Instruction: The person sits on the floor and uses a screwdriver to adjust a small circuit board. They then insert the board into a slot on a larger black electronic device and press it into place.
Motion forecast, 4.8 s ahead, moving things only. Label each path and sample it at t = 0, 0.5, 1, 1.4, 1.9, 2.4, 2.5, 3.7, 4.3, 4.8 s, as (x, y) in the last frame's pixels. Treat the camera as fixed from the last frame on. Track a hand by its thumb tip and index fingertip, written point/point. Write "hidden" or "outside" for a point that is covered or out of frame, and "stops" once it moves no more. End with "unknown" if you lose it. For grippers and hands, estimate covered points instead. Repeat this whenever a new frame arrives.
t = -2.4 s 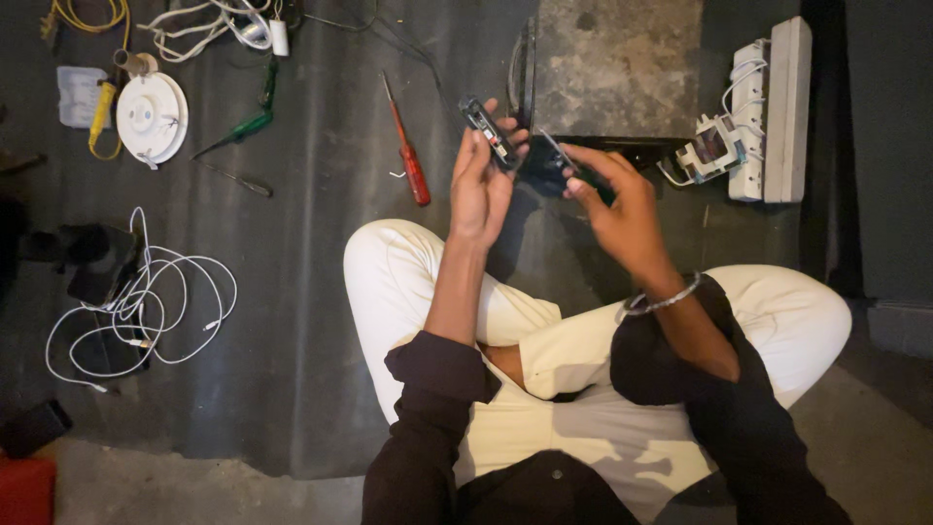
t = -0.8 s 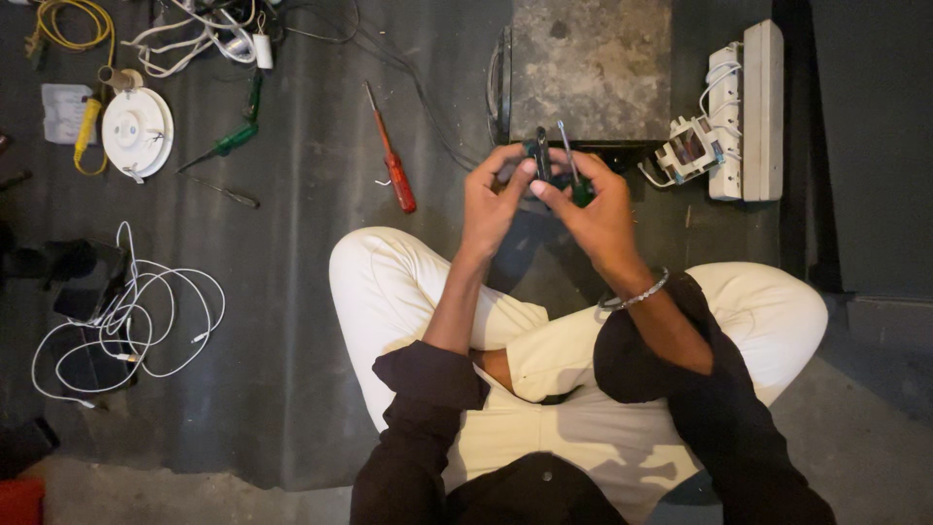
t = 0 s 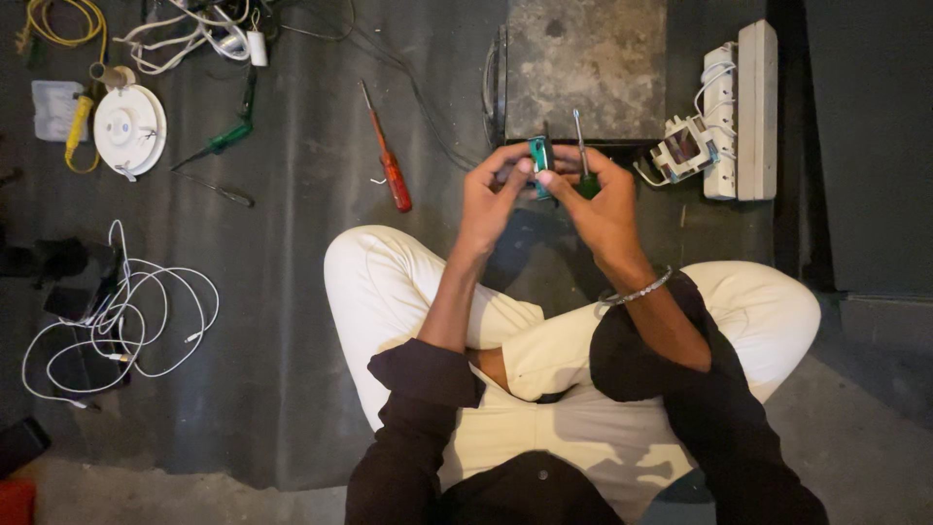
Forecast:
small circuit board with black faceplate: (542, 168) (542, 167) (542, 165) (497, 147) (495, 159) (511, 172) (519, 175) (655, 125) (681, 121) (661, 121)
green-handled screwdriver: (585, 163) (588, 164) (579, 164) (575, 175) (532, 210) (543, 222) stops
dusty black speaker box: (582, 82) (582, 82) (582, 82) (582, 82) (582, 82) (582, 82) (582, 82) (583, 90) (577, 109) (574, 120)
left hand: (530, 163)/(536, 150) (524, 162)/(531, 147) (525, 165)/(531, 150) (486, 150)/(484, 136) (485, 153)/(488, 140) (502, 166)/(503, 154) (508, 170)/(510, 156) (522, 172)/(487, 132) (508, 154)/(471, 131) (504, 160)/(468, 147)
right hand: (542, 180)/(547, 156) (543, 181)/(548, 153) (539, 181)/(545, 155) (563, 186)/(565, 176) (553, 214)/(540, 204) (517, 221)/(531, 164) (517, 214)/(531, 166) (629, 132)/(632, 124) (650, 125)/(653, 117) (635, 124)/(641, 117)

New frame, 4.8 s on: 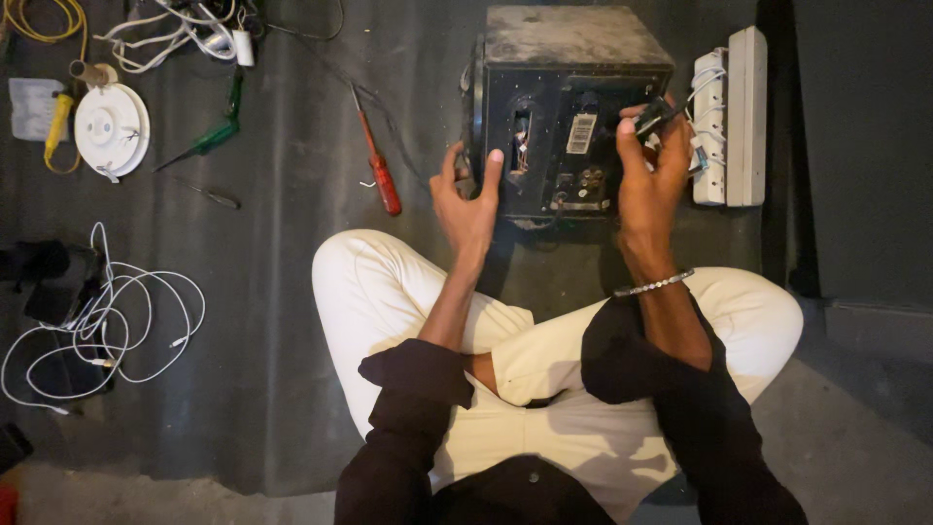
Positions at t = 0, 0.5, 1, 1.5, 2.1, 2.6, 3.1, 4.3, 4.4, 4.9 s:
small circuit board with black faceplate: (653, 120) (635, 128) (626, 134) (623, 138) (603, 154) (530, 144) (511, 171) (481, 154) stops
dusty black speaker box: (569, 117) (570, 116) (567, 119) (565, 137) stops
left hand: (497, 157)/(461, 144) (496, 148)/(458, 123) (505, 148)/(459, 129) (500, 149)/(455, 139) (502, 146)/(456, 138) (500, 159)/(455, 139) (476, 157)/(485, 128) (481, 157)/(489, 153) stops
right hand: (628, 122)/(634, 115) (617, 133)/(615, 128) (606, 140)/(608, 136) (600, 140)/(605, 139) (569, 151)/(593, 140) (513, 154)/(521, 139) (514, 166)/(507, 160) (539, 152)/(523, 125) (537, 149)/(522, 128) (522, 144)/(521, 131)

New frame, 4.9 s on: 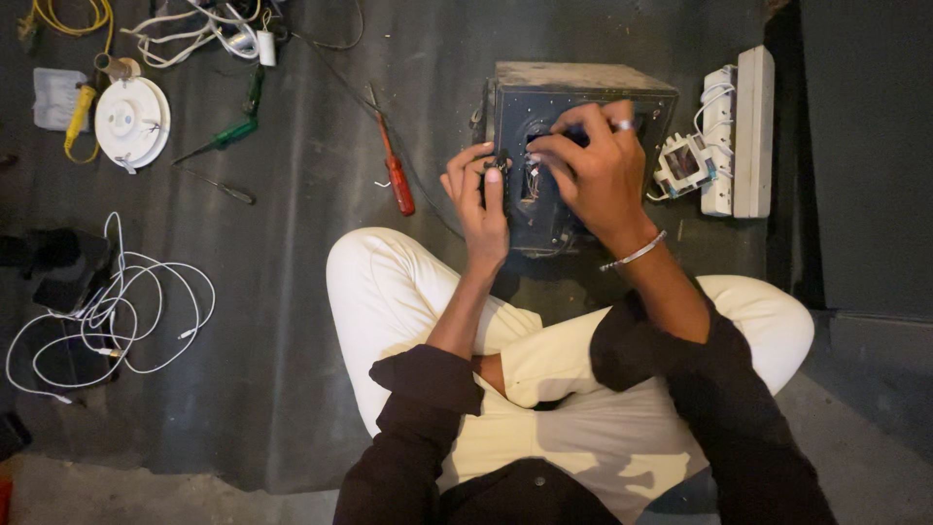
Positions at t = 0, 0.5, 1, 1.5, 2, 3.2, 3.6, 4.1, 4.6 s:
small circuit board with black faceplate: (496, 165) (496, 169) (496, 191) (487, 185) (476, 149) (492, 157) (493, 170) (490, 171) (499, 167)
left hand: (494, 169)/(505, 166) (491, 169)/(504, 164) (472, 167)/(504, 161) (466, 168)/(497, 152) (479, 166)/(462, 142) (489, 162)/(496, 145) (478, 174)/(494, 141) (473, 175)/(491, 139) (485, 162)/(496, 141)
right hand: (537, 157)/(537, 145) (527, 158)/(537, 150) (529, 160)/(534, 152) (528, 169)/(532, 159) stops

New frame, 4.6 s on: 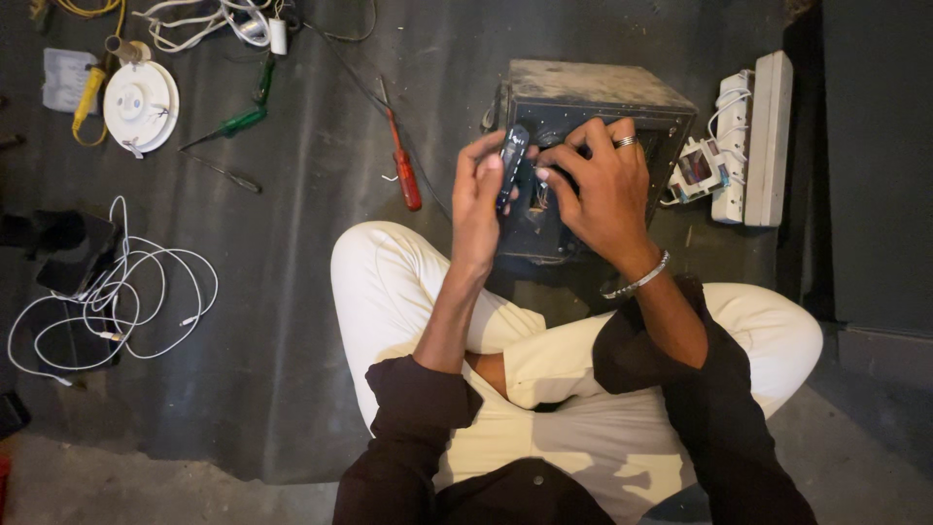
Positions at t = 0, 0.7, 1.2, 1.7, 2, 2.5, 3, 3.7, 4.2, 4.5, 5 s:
small circuit board with black faceplate: (510, 165) (512, 163) (517, 162) (507, 153) (502, 149) (513, 165) (520, 174) (536, 160) (517, 160) stops
left hand: (496, 160)/(508, 139) (526, 173)/(512, 167) (521, 176)/(511, 166) (508, 164)/(496, 148) (502, 162)/(500, 149) (516, 172)/(505, 166) (523, 175)/(513, 171) (541, 177)/(520, 142) (517, 169)/(501, 138) (504, 167)/(499, 138) (498, 158)/(510, 128)

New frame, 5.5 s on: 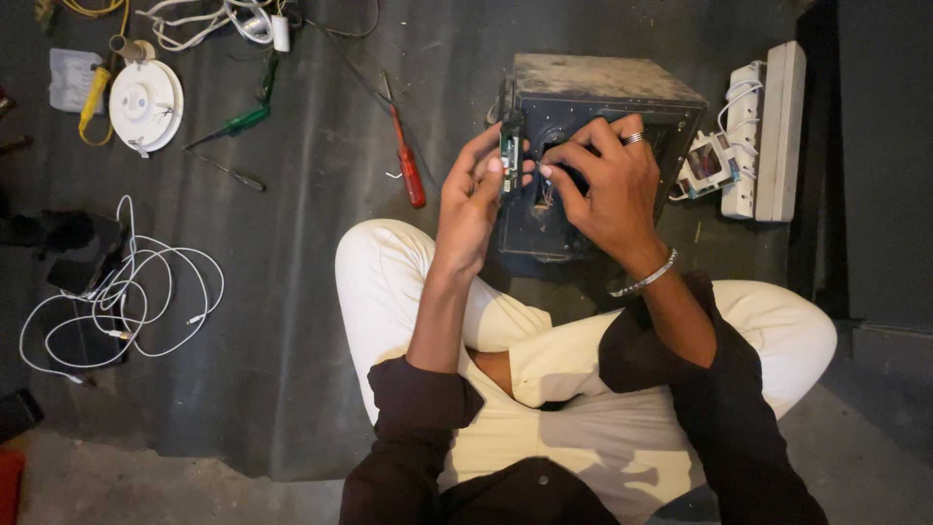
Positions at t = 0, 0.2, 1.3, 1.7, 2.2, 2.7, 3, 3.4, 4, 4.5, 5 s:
left hand: (498, 156)/(507, 126) (492, 155)/(504, 127) (490, 155)/(502, 130) (488, 154)/(502, 131) (486, 154)/(504, 131) (490, 155)/(503, 132) (495, 158)/(502, 133) (501, 160)/(505, 135) (502, 159)/(507, 138) (493, 160)/(496, 137) (500, 175)/(492, 149)

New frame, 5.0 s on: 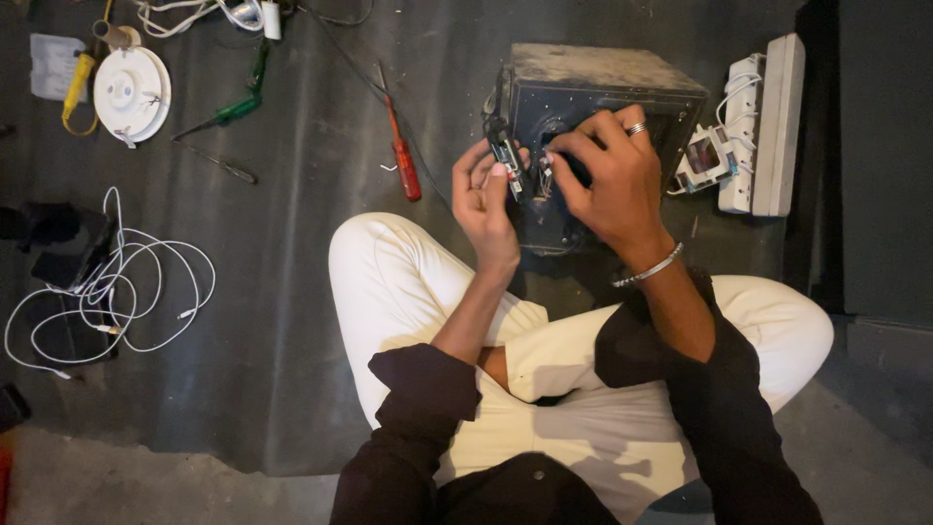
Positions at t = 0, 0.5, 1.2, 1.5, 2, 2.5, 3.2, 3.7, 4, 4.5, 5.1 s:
small circuit board with black faceplate: (507, 163) (519, 176) (515, 175) (514, 175) (508, 173) (515, 154) (511, 149) (515, 154) (519, 157) (531, 160) (537, 153)
left hand: (499, 167)/(491, 140) (514, 179)/(498, 152) (509, 180)/(495, 153) (507, 179)/(495, 152) (496, 174)/(488, 149) (516, 169)/(490, 141) (499, 151)/(495, 125) (502, 154)/(500, 129) (519, 165)/(509, 138) (521, 169)/(519, 142) (536, 174)/(532, 140)

